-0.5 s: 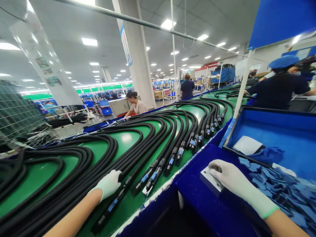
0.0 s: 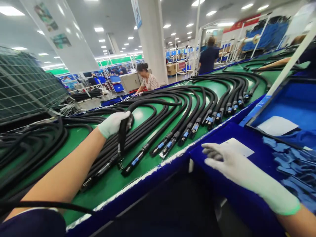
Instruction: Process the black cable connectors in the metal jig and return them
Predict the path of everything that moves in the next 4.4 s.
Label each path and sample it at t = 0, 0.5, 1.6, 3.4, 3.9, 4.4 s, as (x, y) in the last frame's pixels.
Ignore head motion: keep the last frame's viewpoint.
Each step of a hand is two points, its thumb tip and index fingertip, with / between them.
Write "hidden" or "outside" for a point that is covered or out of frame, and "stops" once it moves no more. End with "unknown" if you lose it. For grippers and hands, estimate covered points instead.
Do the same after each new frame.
black corrugated cable with connector: (123, 126) (173, 134) (204, 160) (202, 153) (218, 165) (228, 165)
yellow and black pliers: (292, 209) (292, 209) (234, 167) hidden (304, 204) (304, 204)
left hand: (130, 113)/(130, 119) (167, 116)/(168, 117) (223, 153)/(223, 149) (234, 168)/(246, 158) (235, 174)/(244, 179) (242, 178)/(251, 180)
right hand: (207, 159)/(202, 146) (188, 174)/(189, 170) (240, 189)/(227, 167) unknown

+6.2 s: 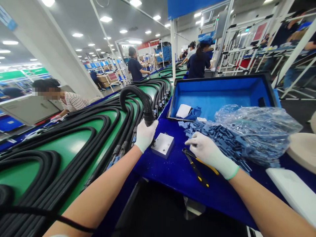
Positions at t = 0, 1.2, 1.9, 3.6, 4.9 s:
black corrugated cable with connector: (149, 118) (129, 125) outside stops
black corrugated cable with connector: hidden hidden (40, 235) (106, 210) (130, 196)
yellow and black pliers: (198, 167) (198, 167) hidden (187, 169) (157, 179)
left hand: (159, 122)/(156, 121) (146, 124)/(146, 121) outside/(52, 224) (118, 184)/(128, 175) (138, 163)/(144, 164)
right hand: (192, 146)/(185, 144) (154, 143)/(158, 144) (158, 147)/(160, 144) (184, 176)/(183, 175) (154, 185)/(151, 174)

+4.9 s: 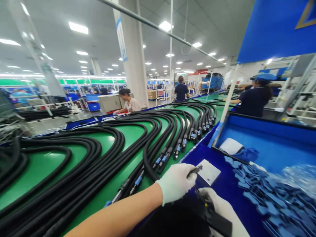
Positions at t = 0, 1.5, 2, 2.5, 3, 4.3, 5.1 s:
black corrugated cable with connector: (185, 201) (197, 211) (196, 185) (184, 145) (205, 140) (200, 141) (186, 158)
yellow and black pliers: (203, 203) hidden (258, 220) stops
left hand: (195, 176)/(197, 179) (211, 221)/(215, 215) (212, 211)/(208, 208) (200, 154)/(199, 151) (217, 148)/(213, 146) (211, 148)/(210, 147) (196, 164)/(199, 159)

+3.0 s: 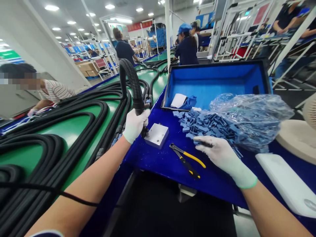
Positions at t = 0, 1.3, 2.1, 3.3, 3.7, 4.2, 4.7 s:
black corrugated cable with connector: (139, 107) (138, 110) (121, 138) (123, 148) (115, 166) outside outside
left hand: (151, 111)/(149, 110) (145, 114)/(146, 113) (119, 145)/(123, 136) (129, 146)/(136, 141) (116, 177)/(129, 161) outside (51, 209)/(53, 187)
right hand: (198, 146)/(194, 140) (145, 130)/(152, 133) (138, 144)/(132, 137) (142, 151)/(130, 126) (139, 166)/(119, 140) (145, 145)/(141, 132) (149, 146)/(146, 133)

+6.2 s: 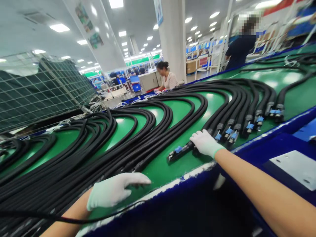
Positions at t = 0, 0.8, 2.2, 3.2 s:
black corrugated cable with connector: (190, 145) (201, 139) hidden hidden
black corrugated cable with connector: (138, 167) (163, 140) (213, 174) (227, 169)
yellow and black pliers: outside outside hidden (254, 172)
left hand: (136, 190)/(150, 180) (166, 126)/(166, 125) (233, 172)/(243, 167) (246, 161)/(249, 158)
right hand: (197, 143)/(192, 143) (177, 181)/(177, 153) unknown

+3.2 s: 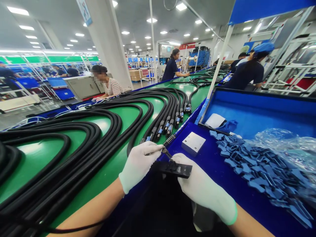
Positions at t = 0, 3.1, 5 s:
black corrugated cable with connector: (151, 165) (159, 145) (193, 117)
yellow and black pliers: (170, 158) (218, 177) (218, 177)
left hand: (161, 152)/(165, 149) (168, 146)/(168, 143) (201, 120)/(199, 120)
right hand: (181, 170)/(172, 170) (190, 181)/(188, 169) (189, 131)/(192, 137)

